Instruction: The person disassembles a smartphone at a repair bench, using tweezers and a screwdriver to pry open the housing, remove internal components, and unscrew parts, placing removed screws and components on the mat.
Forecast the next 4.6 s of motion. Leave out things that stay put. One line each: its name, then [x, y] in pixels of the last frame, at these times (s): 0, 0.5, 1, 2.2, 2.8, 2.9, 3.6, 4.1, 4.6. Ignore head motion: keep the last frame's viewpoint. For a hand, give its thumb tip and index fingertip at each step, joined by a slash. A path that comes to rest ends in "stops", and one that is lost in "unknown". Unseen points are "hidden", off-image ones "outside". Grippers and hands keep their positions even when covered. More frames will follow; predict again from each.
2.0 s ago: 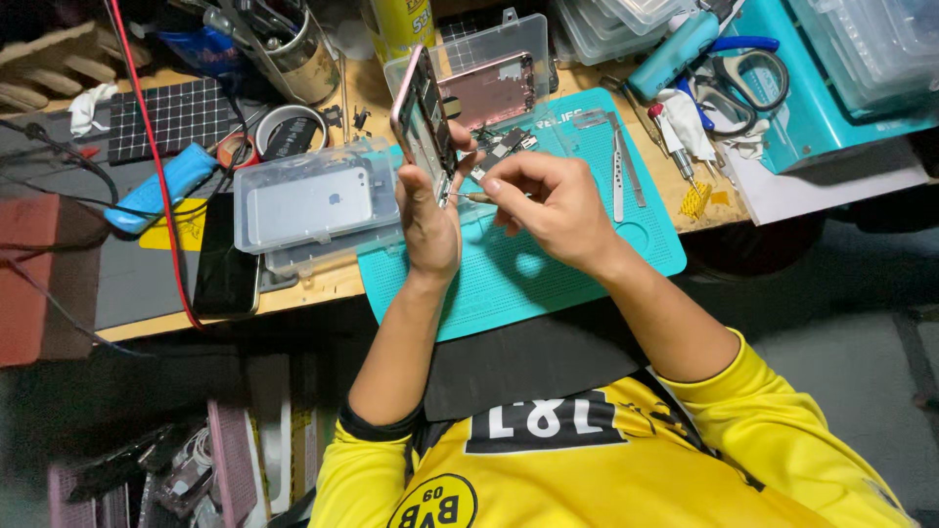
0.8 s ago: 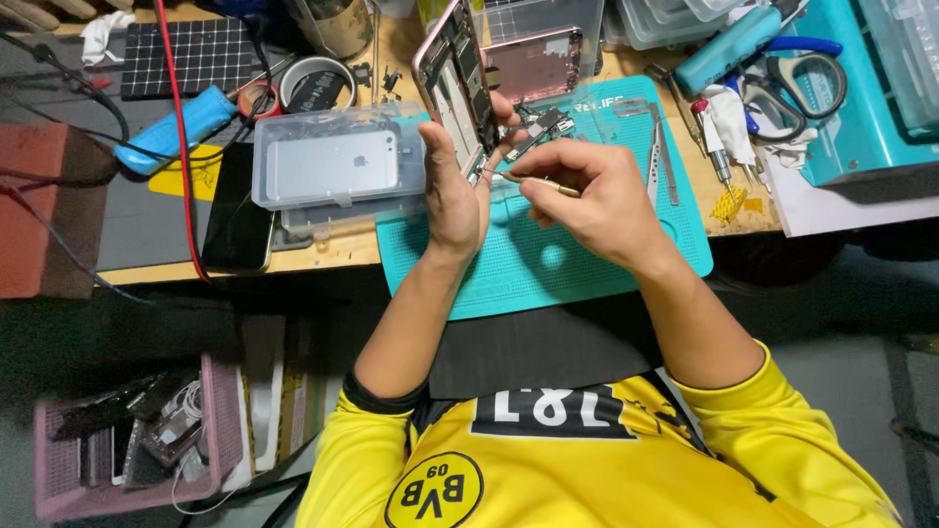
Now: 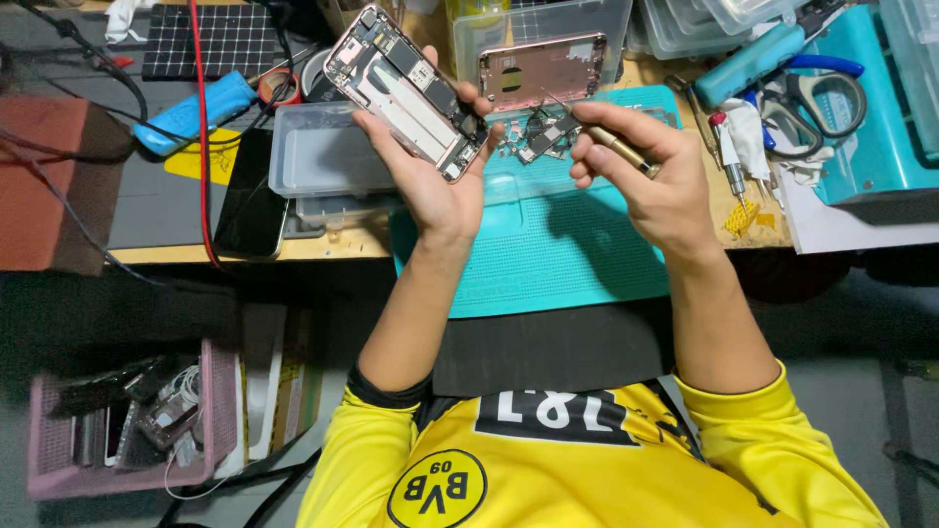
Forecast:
opened rose gold smartphone with exposed internals: [406, 92] [409, 92] [426, 91] [441, 93] [507, 114] [552, 143] [511, 97] [479, 95] [467, 91]
gold precision screwdriver: [610, 142] [610, 118] [609, 106] [559, 168] [541, 179] [540, 180] stops
left hand: [354, 118]/[426, 51] [355, 117]/[433, 49] [370, 109]/[455, 48] [390, 113]/[468, 47] [489, 192]/[504, 83] [524, 212]/[536, 92] [483, 165]/[512, 82] [448, 148]/[507, 113] [430, 135]/[494, 100]
right hand: [589, 155]/[578, 112] [577, 130]/[576, 131] [579, 121]/[573, 124] [538, 174]/[570, 153] [544, 183]/[535, 189] [544, 188]/[539, 190] [527, 187]/[524, 189] [521, 193]/[522, 185] [517, 188]/[516, 171]

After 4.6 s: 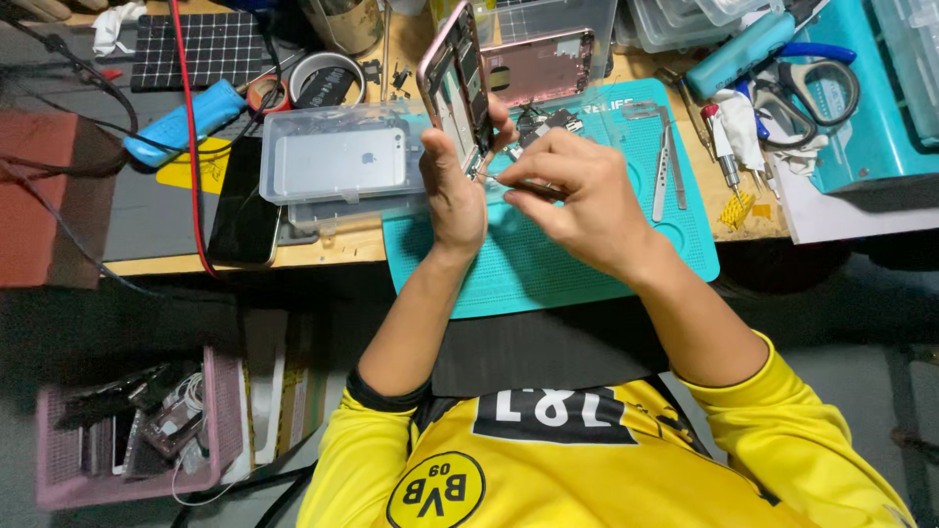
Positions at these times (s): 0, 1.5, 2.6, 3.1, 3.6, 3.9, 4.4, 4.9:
opened rose gold smartphone with exposed internals: [456, 91] [401, 93] [419, 92] [427, 95] [433, 96] [440, 97] stops
gold precision screwdriver: [531, 185] [591, 143] [601, 102] [593, 97] [557, 171] [545, 175] [545, 179] [531, 180]
left hand: [420, 137]/[484, 100] [348, 122]/[422, 50] [362, 109]/[448, 50] [370, 107]/[458, 52] [381, 113]/[462, 54] [389, 117]/[470, 59] [390, 119]/[467, 60] [422, 159]/[475, 99]
right hand: [510, 187]/[509, 170] [609, 136]/[575, 119] [584, 121]/[581, 120] [583, 120]/[584, 124] [534, 183]/[557, 151] [521, 182]/[555, 160] [520, 184]/[552, 168] [538, 163]/[527, 185]

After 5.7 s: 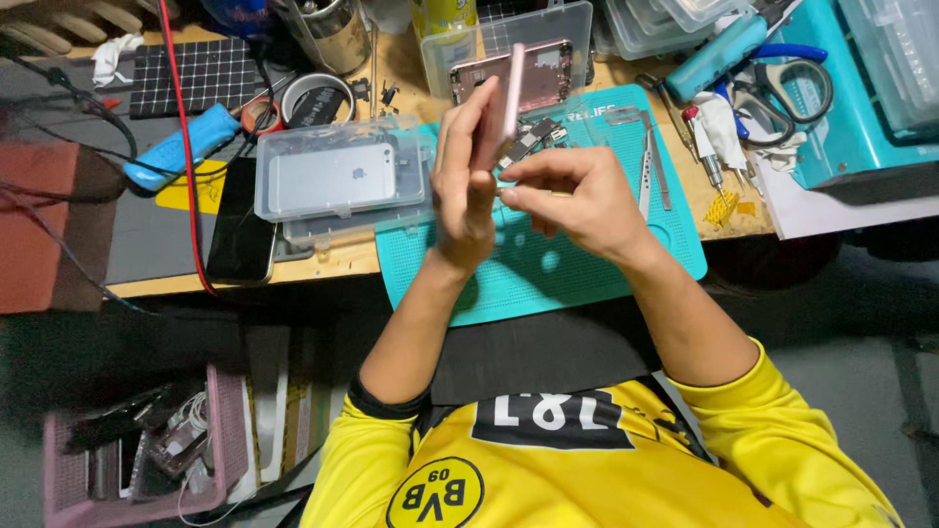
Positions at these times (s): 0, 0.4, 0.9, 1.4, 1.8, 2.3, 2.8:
opened rose gold smartphone with exposed internals: [502, 111] [472, 99] [471, 97] [463, 104] [448, 108] [440, 106] [408, 108]
gold precision screwdriver: [528, 185] [516, 192] [515, 191] [526, 192] [517, 196] [515, 189] [563, 149]
left hand: [477, 177]/[486, 91] [453, 166]/[474, 93] [450, 166]/[473, 88] [441, 161]/[488, 118] [425, 155]/[474, 110] [407, 147]/[475, 113] [361, 130]/[434, 66]
right hand: [515, 193]/[514, 195] [515, 183]/[506, 193] [513, 188]/[502, 182] [512, 196]/[502, 189] [508, 200]/[495, 192] [512, 200]/[499, 190] [591, 155]/[549, 133]

